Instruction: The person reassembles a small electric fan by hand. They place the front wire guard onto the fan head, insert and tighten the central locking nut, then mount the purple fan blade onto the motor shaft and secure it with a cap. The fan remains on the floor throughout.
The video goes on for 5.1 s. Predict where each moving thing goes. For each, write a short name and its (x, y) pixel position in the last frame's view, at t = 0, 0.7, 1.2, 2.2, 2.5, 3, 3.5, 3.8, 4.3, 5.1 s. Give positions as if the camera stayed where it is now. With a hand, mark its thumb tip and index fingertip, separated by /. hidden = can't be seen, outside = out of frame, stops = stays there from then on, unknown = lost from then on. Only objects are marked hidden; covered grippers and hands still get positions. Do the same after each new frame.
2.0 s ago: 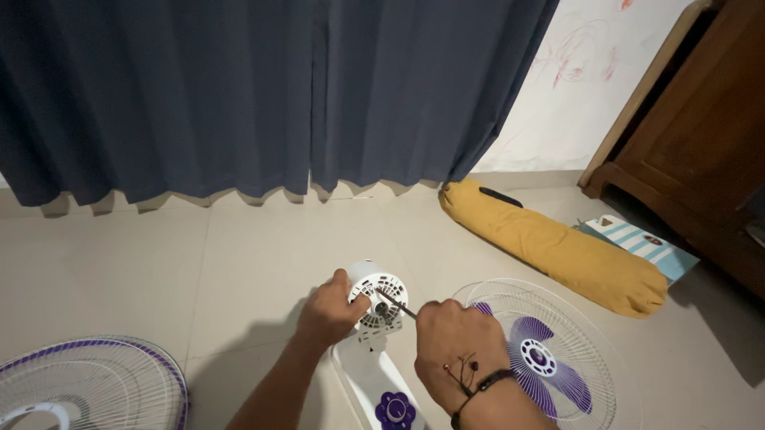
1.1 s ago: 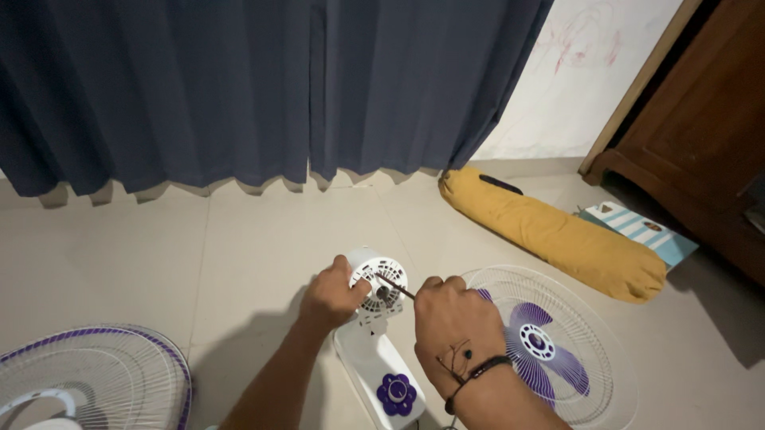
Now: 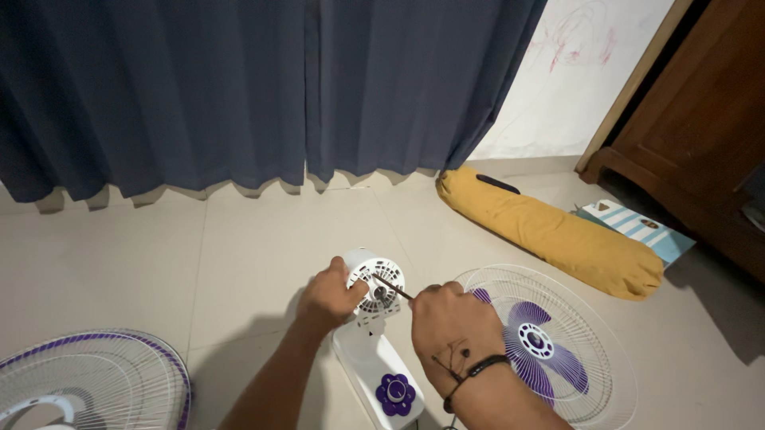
left hand: (362, 284)/(346, 277) (361, 285)/(361, 278) (358, 285)/(358, 282) (363, 282)/(343, 273) (376, 295)/(364, 279) (385, 303)/(382, 286) (398, 300)/(386, 297) stops
right hand: (425, 312)/(435, 314) (441, 323)/(443, 304) (439, 320)/(444, 308) (424, 311)/(442, 312) (444, 326)/(443, 297) (416, 309)/(441, 304) (415, 330)/(433, 307) (432, 323)/(437, 319) (424, 331)/(429, 327) (429, 344)/(427, 317)

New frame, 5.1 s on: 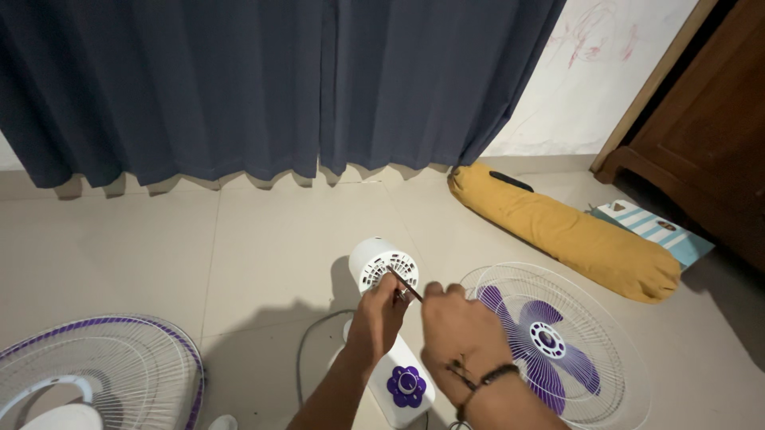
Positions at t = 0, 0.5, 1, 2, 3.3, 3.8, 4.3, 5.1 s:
black and yellow screwdriver: (415, 294) (420, 295) (410, 326) (417, 338) (433, 342) (454, 350) (444, 344) (440, 336)
left hand: (410, 292)/(399, 291) (345, 269)/(350, 260) (327, 262)/(346, 269) (342, 280)/(353, 281) (355, 272)/(363, 291) (378, 306)/(379, 315) (374, 306)/(374, 313) (393, 277)/(395, 294)
right hand: (443, 335)/(442, 308) (428, 324)/(446, 309) (416, 358)/(433, 341) (426, 368)/(443, 352) (439, 371)/(457, 366) (461, 377)/(476, 362) (452, 372)/(465, 359) (453, 368)/(464, 354)

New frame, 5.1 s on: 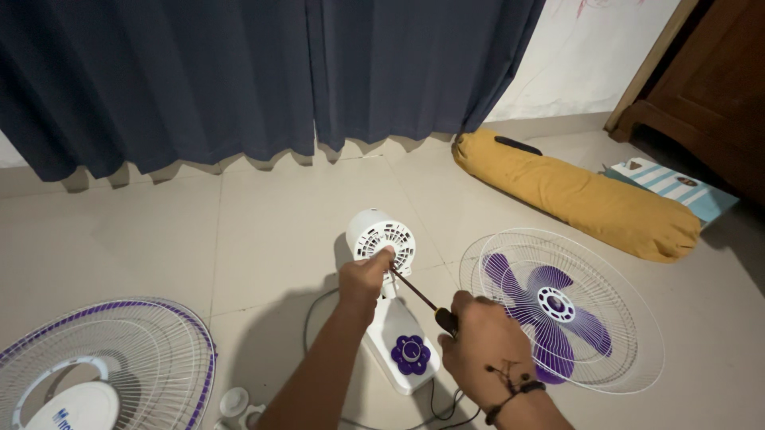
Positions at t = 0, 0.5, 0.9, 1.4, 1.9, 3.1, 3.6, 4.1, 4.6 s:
black and yellow screwdriver: (433, 307) (425, 301) (421, 300) (416, 296) (419, 300) (421, 290) stops
right hand: (446, 338)/(458, 324) (449, 334)/(448, 319) (431, 338)/(446, 312) (437, 319)/(445, 310) (432, 323)/(447, 318) (442, 317)/(447, 320) (439, 320)/(445, 325) (433, 316)/(439, 324) (424, 304)/(442, 314)

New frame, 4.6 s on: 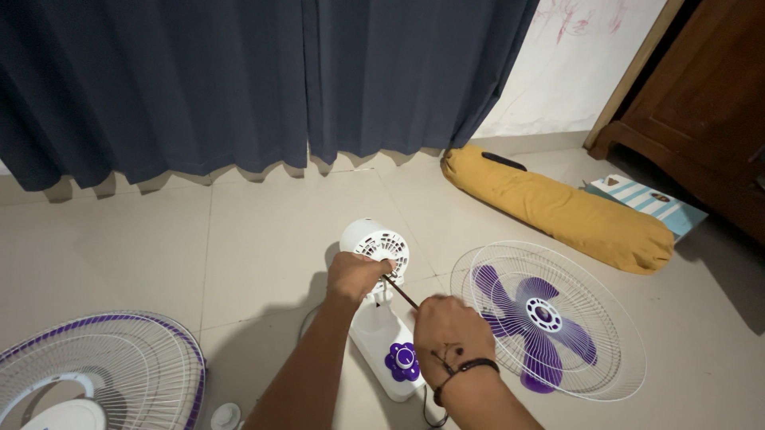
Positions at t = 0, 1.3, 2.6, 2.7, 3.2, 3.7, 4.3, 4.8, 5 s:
black and yellow screwdriver: (412, 302) (414, 302) (409, 313) (407, 312) (377, 316) (375, 317) (387, 313) (392, 315) (398, 318)
left hand: (392, 264)/(381, 273) (392, 264)/(379, 272) (331, 252)/(340, 249) (325, 258)/(334, 248) (308, 254)/(316, 254) (311, 255)/(318, 254) (322, 253)/(335, 251) (325, 258)/(338, 260) (330, 273)/(342, 277)
right hand: (416, 315)/(434, 325) (438, 328)/(449, 323) (421, 340)/(434, 330) (415, 339)/(426, 321) (386, 348)/(399, 330) (385, 351)/(398, 329) (399, 342)/(407, 321) (404, 344)/(414, 330) (415, 349)/(419, 325)

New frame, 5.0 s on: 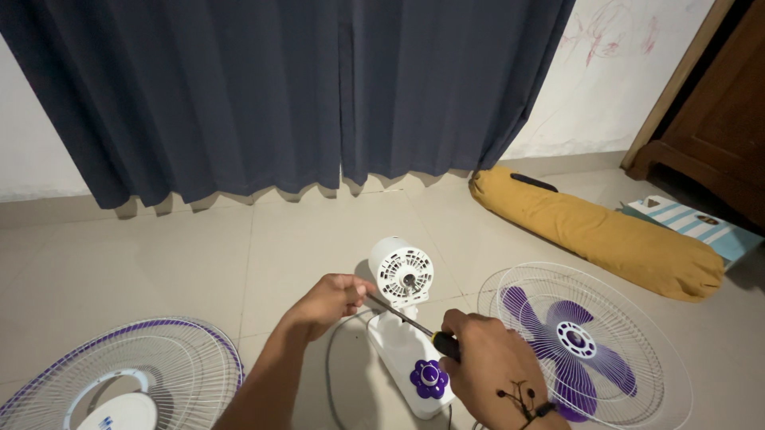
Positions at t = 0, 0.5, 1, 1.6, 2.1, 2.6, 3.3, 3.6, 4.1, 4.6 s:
black and yellow screwdriver: (430, 333) (437, 332) (464, 319) (470, 325) (468, 323) (467, 321) (459, 310) (455, 304) stops
left hand: (365, 290)/(376, 294) (369, 280)/(380, 280) (404, 266)/(405, 255) (403, 289)/(405, 298) (414, 292)/(415, 298) (415, 290)/(418, 297) (421, 286)/(420, 301) stops
right hand: (446, 365)/(450, 341) (440, 354)/(453, 345) (462, 343)/(481, 334) (474, 348)/(489, 345) (473, 345)/(488, 343) (470, 343)/(486, 342) (479, 334)/(488, 311) (469, 325)/(474, 327) (459, 324)/(476, 309) (472, 329)/(486, 303)

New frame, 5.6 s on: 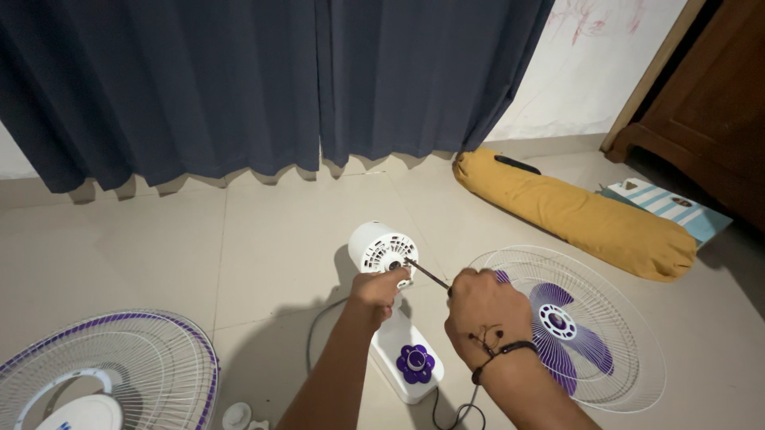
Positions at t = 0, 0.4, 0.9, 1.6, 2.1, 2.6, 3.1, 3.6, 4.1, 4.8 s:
black and yellow screwdriver: (442, 284) (443, 286) (444, 284) (442, 284) (445, 289) (407, 287) (393, 301) (397, 301) (404, 303) (415, 309)
left hand: (408, 271)/(401, 284) (407, 272)/(401, 284) (407, 272)/(399, 283) (405, 275)/(401, 281) (390, 268)/(388, 286) (333, 252)/(347, 258) (328, 252)/(346, 261) (337, 251)/(350, 255) (352, 249)/(368, 252) (364, 291)/(369, 286)
right hand: (456, 304)/(471, 300) (456, 308)/(470, 294) (459, 305)/(472, 300) (454, 306)/(462, 292) (454, 310)/(470, 295) (417, 315)/(434, 294) (409, 329)/(422, 311) (412, 331)/(424, 310) (409, 329)/(431, 323) (417, 333)/(440, 322)

